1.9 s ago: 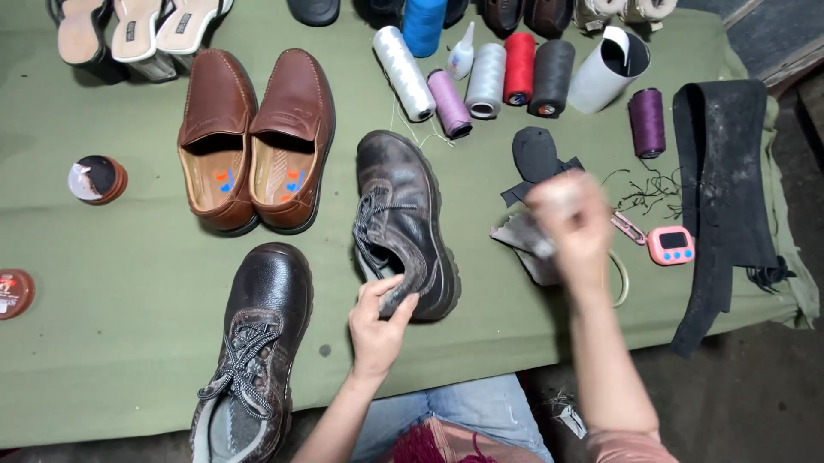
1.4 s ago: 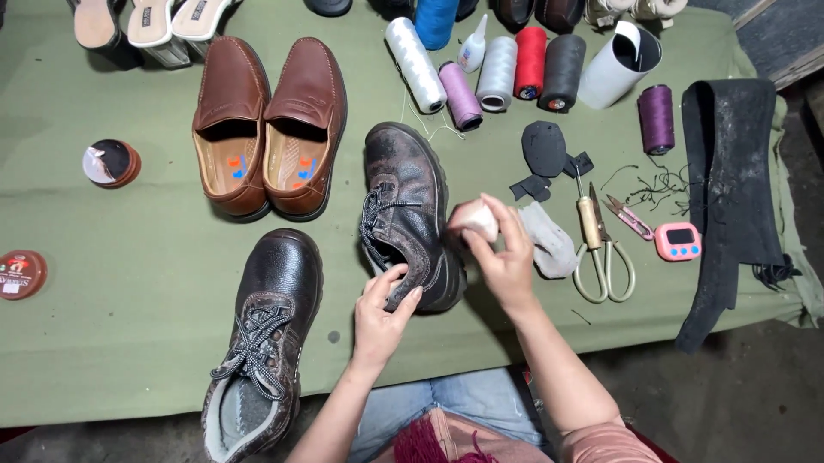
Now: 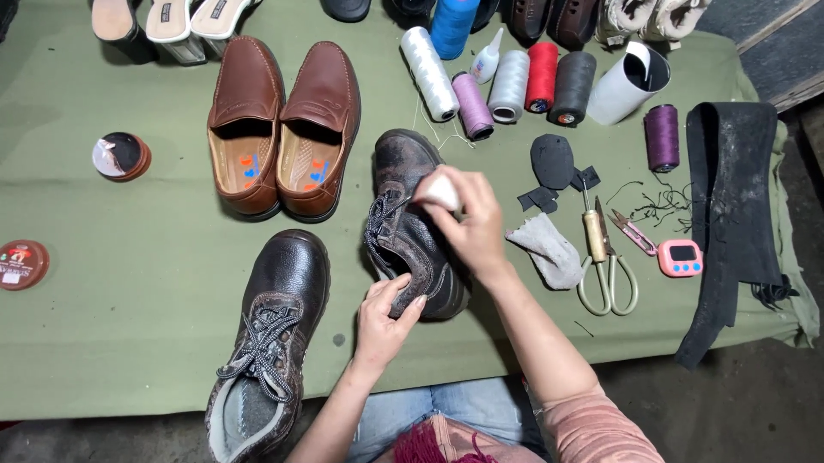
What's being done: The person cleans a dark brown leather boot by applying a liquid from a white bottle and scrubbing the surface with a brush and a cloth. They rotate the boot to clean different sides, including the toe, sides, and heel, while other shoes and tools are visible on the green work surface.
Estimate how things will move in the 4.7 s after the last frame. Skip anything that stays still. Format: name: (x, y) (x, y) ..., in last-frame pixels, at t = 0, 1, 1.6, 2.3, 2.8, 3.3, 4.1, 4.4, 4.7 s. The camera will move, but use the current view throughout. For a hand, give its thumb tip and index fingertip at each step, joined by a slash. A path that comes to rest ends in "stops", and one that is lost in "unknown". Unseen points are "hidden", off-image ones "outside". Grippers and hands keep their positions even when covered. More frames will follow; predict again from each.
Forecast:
worn dark brown leather boot: (416, 225) (440, 220) (434, 244) (421, 239) (421, 238) (420, 247) (467, 268) (470, 271) (474, 277)
white sponge stained with brown polish: (438, 192) (487, 183) (488, 263) (464, 170) (476, 158) (480, 210) (516, 192) (508, 195) (489, 209)
left hand: (421, 301)/(411, 276) (467, 258)/(444, 231) (463, 311)/(442, 260) (437, 311)/(421, 264) (438, 302)/(423, 262) (423, 333)/(368, 266) (438, 335)/(461, 319) (450, 339)/(469, 324) (460, 342)/(480, 330)
right hand: (423, 204)/(440, 166) (477, 190)/(493, 166) (490, 261)/(484, 248) (455, 181)/(467, 151) (463, 167)/(485, 139) (472, 217)/(473, 203) (510, 205)/(525, 172) (493, 210)/(501, 188) (479, 225)/(484, 191)

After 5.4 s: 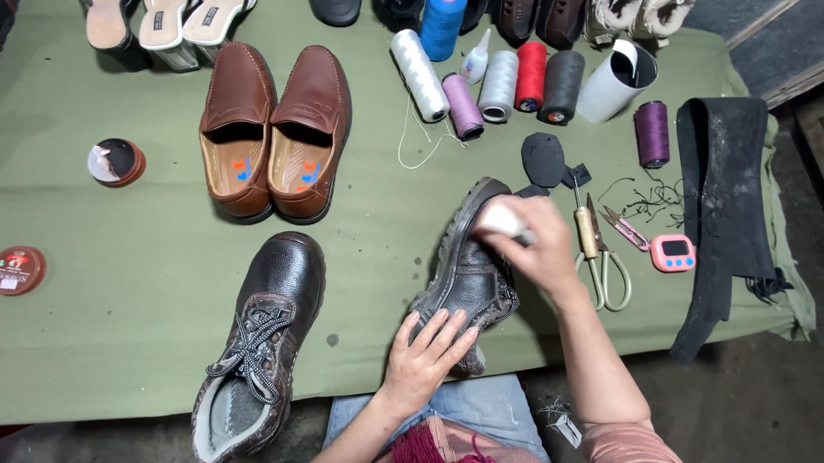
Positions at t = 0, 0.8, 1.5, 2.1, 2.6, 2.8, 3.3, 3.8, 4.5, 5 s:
worn dark brown leather boot: (466, 274) (461, 272) (446, 263) (432, 242) (429, 236) (430, 238) (425, 226) (419, 232) (407, 237) (418, 217)
white sponge stained with brown polish: (498, 221) (486, 248) (476, 268) (537, 232) (500, 243) (514, 239) (474, 292) (523, 266) (459, 283) (485, 235)
left hand: (456, 342)/(475, 330) (444, 338)/(468, 329) (442, 353)/(441, 320) (447, 312)/(411, 279) (435, 327)/(428, 302) (448, 309)/(443, 295) (443, 297)/(437, 255) (434, 295)/(431, 266) (412, 305)/(418, 284) (425, 285)/(428, 268)
right hand: (484, 236)/(495, 204) (480, 262)/(486, 235) (471, 287)/(470, 251) (523, 245)/(550, 220) (486, 262)/(499, 241) (500, 256)/(515, 237) (464, 314)/(467, 268) (492, 290)/(508, 250) (450, 299)/(449, 269) (475, 247)/(489, 217)

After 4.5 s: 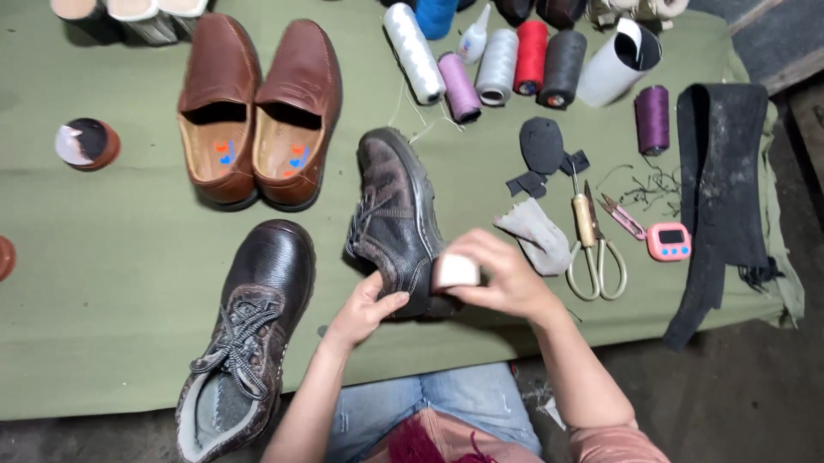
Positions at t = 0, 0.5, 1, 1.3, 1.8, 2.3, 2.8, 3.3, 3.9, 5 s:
worn dark brown leather boot: (400, 223) (413, 202) (408, 201) (411, 203) (414, 205) (410, 205) (410, 205) (416, 208) (410, 183) (377, 204)
white sponge stained with brown polish: (456, 271) (483, 221) (456, 235) (438, 220) (462, 162) (476, 272) (452, 283) (497, 308) (493, 260) (406, 271)
left hand: (406, 293)/(412, 271) (420, 273)/(423, 255) (425, 274)/(426, 255) (424, 274)/(427, 256) (426, 277)/(427, 258) (425, 281)/(421, 267) (399, 276)/(413, 271) (438, 288)/(421, 281) (382, 205)/(398, 183) (347, 265)/(386, 241)
right hand: (446, 288)/(445, 257) (472, 233)/(486, 202) (450, 251)/(452, 221) (438, 236)/(431, 204) (453, 177)/(468, 146) (473, 281)/(478, 259) (443, 291)/(452, 267) (488, 327)/(508, 299) (478, 272)/(523, 251) (395, 290)/(407, 251)

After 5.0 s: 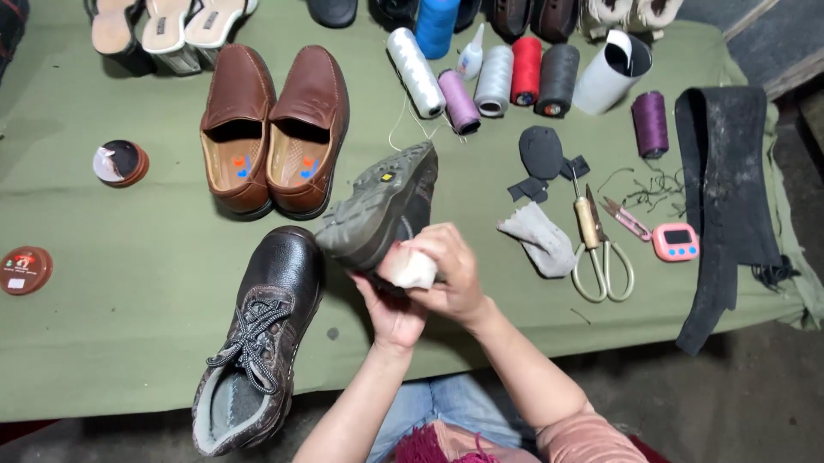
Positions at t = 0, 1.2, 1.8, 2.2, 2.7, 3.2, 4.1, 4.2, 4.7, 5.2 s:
worn dark brown leather boot: (382, 210) (379, 229) (379, 230) (374, 210) (377, 217) (407, 215) (405, 221) stops
white sponge stained with brown polish: (407, 266) (429, 200) (432, 221) (469, 201) (449, 206) (514, 179) (486, 181) (453, 199) (418, 222) (461, 194)
left hand: (354, 267)/(391, 245) (349, 287)/(370, 279) (345, 283)/(374, 266) (336, 307)/(400, 239) (436, 210)/(421, 223) (416, 219)/(421, 230) (426, 234)/(413, 226) (424, 234)/(410, 225) (427, 244)/(413, 231) (418, 248)/(421, 239)
right hand: (397, 284)/(408, 247) (420, 202)/(429, 188) (422, 228)/(432, 214) (458, 214)/(469, 198) (447, 209)/(443, 192) (496, 187)/(533, 161) (471, 183)/(490, 166) (449, 204)/(462, 180) (419, 224)/(430, 198) (446, 209)/(459, 187)

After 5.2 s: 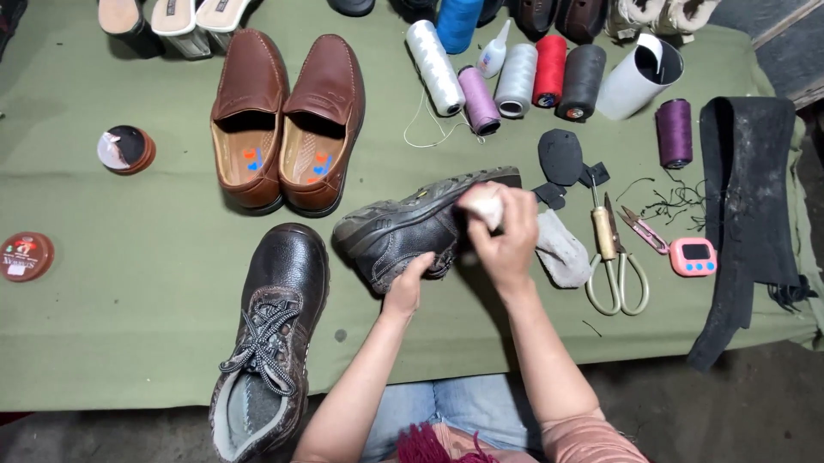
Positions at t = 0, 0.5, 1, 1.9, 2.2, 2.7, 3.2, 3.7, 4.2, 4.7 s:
worn dark brown leather boot: (418, 226) (417, 217) (417, 194) (448, 217) (453, 205) (443, 192) stops
white sponge stained with brown polish: (482, 205) (478, 223) (460, 199) (552, 201) (517, 214) (492, 234) (449, 260) (443, 254) (493, 249) (480, 273)
left hand: (429, 253)/(432, 244) (397, 238)/(419, 222) (438, 222)/(418, 201) (456, 219)/(446, 195) (451, 198)/(436, 158) (429, 215)/(412, 180) (417, 213)/(413, 185) (412, 213)/(409, 189) (411, 217)/(407, 194) (408, 220)/(406, 199)
right hand: (464, 219)/(480, 197) (468, 235)/(480, 220) (450, 203)/(469, 182) (541, 209)/(558, 186) (516, 215)/(511, 199) (486, 241)/(497, 219) (449, 269)/(454, 243) (446, 261)/(451, 234) (479, 262)/(496, 242) (472, 282)/(481, 260)

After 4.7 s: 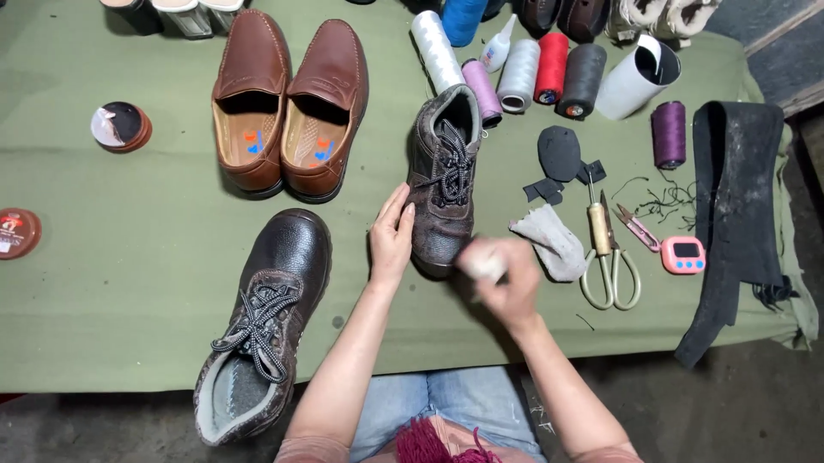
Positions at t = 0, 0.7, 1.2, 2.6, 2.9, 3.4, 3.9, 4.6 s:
white sponge stained with brown polish: (480, 262) (412, 195) (390, 155) (484, 229) (475, 235) (464, 227) (465, 242) (487, 228)
left hand: (410, 208)/(409, 188) (378, 208)/(381, 204) (413, 214)/(394, 188) (445, 230)/(416, 189) (431, 220)/(416, 189) (420, 217)/(412, 188) (421, 217)/(409, 189) (498, 170)/(482, 127)
right hand: (472, 272)/(482, 249) (427, 213)/(416, 187) (407, 171)/(407, 147) (470, 241)/(484, 222) (471, 245)/(482, 229) (455, 240)/(468, 225) (462, 250)/(473, 234) (479, 235)/(484, 223)

